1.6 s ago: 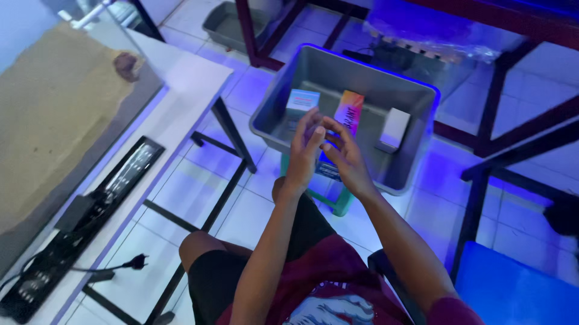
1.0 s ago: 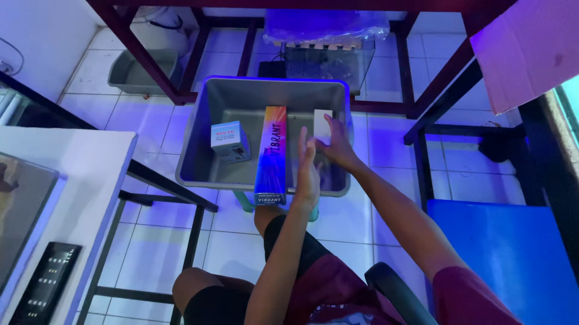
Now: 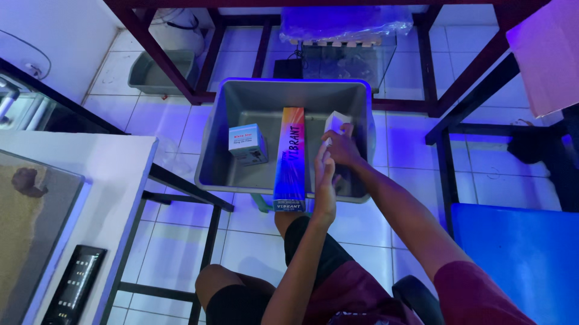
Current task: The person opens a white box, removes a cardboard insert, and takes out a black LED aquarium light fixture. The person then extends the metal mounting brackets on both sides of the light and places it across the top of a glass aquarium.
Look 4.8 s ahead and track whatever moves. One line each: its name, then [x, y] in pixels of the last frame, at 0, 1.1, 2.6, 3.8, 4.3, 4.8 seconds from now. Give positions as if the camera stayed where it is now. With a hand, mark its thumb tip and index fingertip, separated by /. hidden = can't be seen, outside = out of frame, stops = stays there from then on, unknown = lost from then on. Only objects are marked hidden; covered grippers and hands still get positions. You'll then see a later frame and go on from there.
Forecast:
small white cardboard box: [337, 126] [225, 233] outside outside outside outside
left hand: [329, 156]/[323, 141] [220, 260]/[172, 221] outside outside outside outside
right hand: [326, 149]/[323, 139] [287, 222]/[285, 167] outside outside outside outside

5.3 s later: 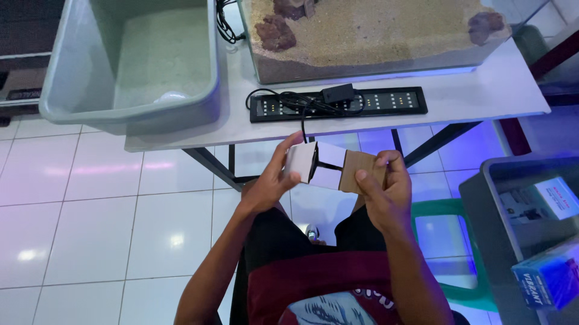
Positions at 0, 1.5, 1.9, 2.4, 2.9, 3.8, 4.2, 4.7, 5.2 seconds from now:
small white cardboard box: [312, 164] [308, 175] [303, 173] [294, 159] [300, 161] [296, 157] [293, 149] [295, 149] [298, 151]
metal wire bracket with black clip: hidden hidden hidden [293, 158] [309, 157] [337, 156] [387, 122] [414, 83] [416, 82]
left hand: [301, 173]/[298, 132] [303, 189]/[314, 151] [301, 183]/[315, 153] [305, 180]/[285, 126] [297, 172]/[304, 142] [290, 172]/[299, 136] [290, 171]/[283, 124] [294, 172]/[285, 123] [297, 173]/[288, 126]
right hand: [362, 172]/[381, 165] [349, 155]/[351, 165] [317, 185]/[317, 151] [314, 193]/[317, 177] [326, 176]/[318, 162] [350, 166]/[356, 133] [411, 127]/[411, 99] [436, 73]/[433, 61] [425, 81]/[437, 65]

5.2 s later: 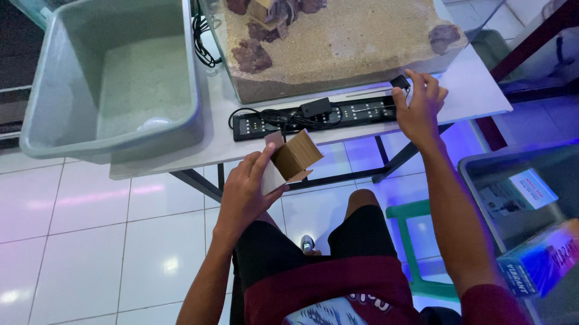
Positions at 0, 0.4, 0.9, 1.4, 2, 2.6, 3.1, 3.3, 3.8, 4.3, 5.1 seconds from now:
small white cardboard box: [282, 165] [288, 170] [276, 173] [274, 170] [281, 168] [236, 189] [254, 206] [263, 207] [277, 223] [274, 208] [281, 208]
metal wire bracket with black clip: hidden hidden hidden hidden [297, 180] [326, 164] [298, 179] [295, 179] [307, 177] [318, 176] [344, 144]
left hand: [283, 187]/[271, 142] [282, 189]/[278, 152] [278, 176]/[275, 166] [281, 180]/[290, 174] [267, 174]/[269, 150] [228, 197]/[243, 149] [240, 214]/[270, 166] [263, 216]/[275, 179] [282, 245]/[300, 185] [285, 233]/[278, 157] [284, 197]/[278, 167]
right hand: [397, 89]/[407, 74] [328, 171]/[328, 156] [277, 195]/[274, 191] [286, 173]/[291, 174] [328, 164]/[331, 170] [386, 149]/[395, 154] [335, 163]/[336, 158] [309, 186]/[300, 161] [301, 211]/[306, 197] [310, 195]/[315, 163] [360, 169]/[357, 122]

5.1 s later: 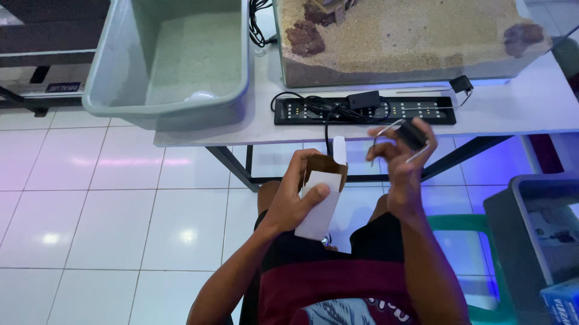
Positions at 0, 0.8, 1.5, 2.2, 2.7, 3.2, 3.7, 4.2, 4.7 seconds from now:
small white cardboard box: [321, 199] [327, 194] [319, 186] [326, 185] [324, 189] [319, 194] [331, 187] [337, 175] [336, 177]
metal wire bracket with black clip: [403, 141] [405, 93] [412, 90] stops
left hand: [328, 188]/[323, 156] [339, 179]/[328, 152] [324, 173]/[320, 156] [340, 205]/[330, 169] [338, 210]/[323, 170] [342, 210]/[331, 171] [347, 209]/[330, 160] [280, 153]/[305, 133] [334, 201]/[305, 148]
right hand: [414, 170]/[416, 120] [395, 108]/[403, 76] [359, 168]/[363, 133] [329, 213]/[330, 182] [323, 222]/[321, 188] [326, 203]/[311, 172] [323, 208]/[321, 170] [374, 201]/[387, 150] [368, 195]/[385, 146]

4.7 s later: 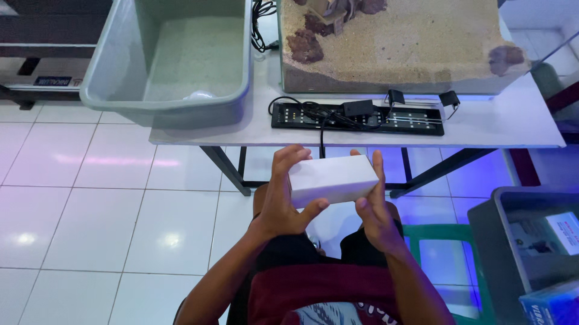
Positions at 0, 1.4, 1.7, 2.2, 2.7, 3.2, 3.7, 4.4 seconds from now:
small white cardboard box: [332, 180] outside outside outside outside stops
left hand: [329, 203]/[304, 150] [564, 262]/[545, 246] outside outside outside outside [424, 172]/[457, 160] [347, 152]/[372, 133]
right hand: [361, 199]/[379, 154] outside outside outside outside outside [411, 253]/[423, 204] [369, 203]/[366, 165]

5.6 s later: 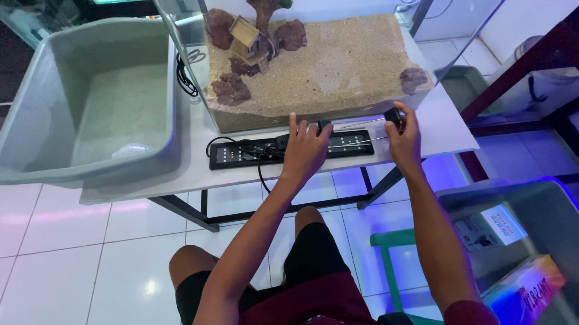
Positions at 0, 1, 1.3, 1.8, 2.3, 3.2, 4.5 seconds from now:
black LED aquarium light with cord: [289, 150] [289, 150] [291, 149] [291, 149] [287, 146] [255, 218] [255, 224]
metal wire bracket with black clip: [382, 125] [404, 158] [385, 161] [358, 166] [370, 165] [360, 181] [340, 201]
metal wire bracket with black clip: [331, 128] [389, 128] stops
left hand: [327, 143]/[329, 129] [374, 139]/[383, 123] [316, 165]/[316, 124] [286, 166]/[288, 126] [284, 168]/[290, 125] [225, 246]/[216, 207] [222, 256]/[209, 218]
right hand: [387, 124]/[395, 104] [415, 157]/[418, 138] [398, 160]/[398, 141] [373, 163]/[372, 145] [382, 164]/[383, 143] [379, 183]/[394, 153] [353, 207]/[362, 173]

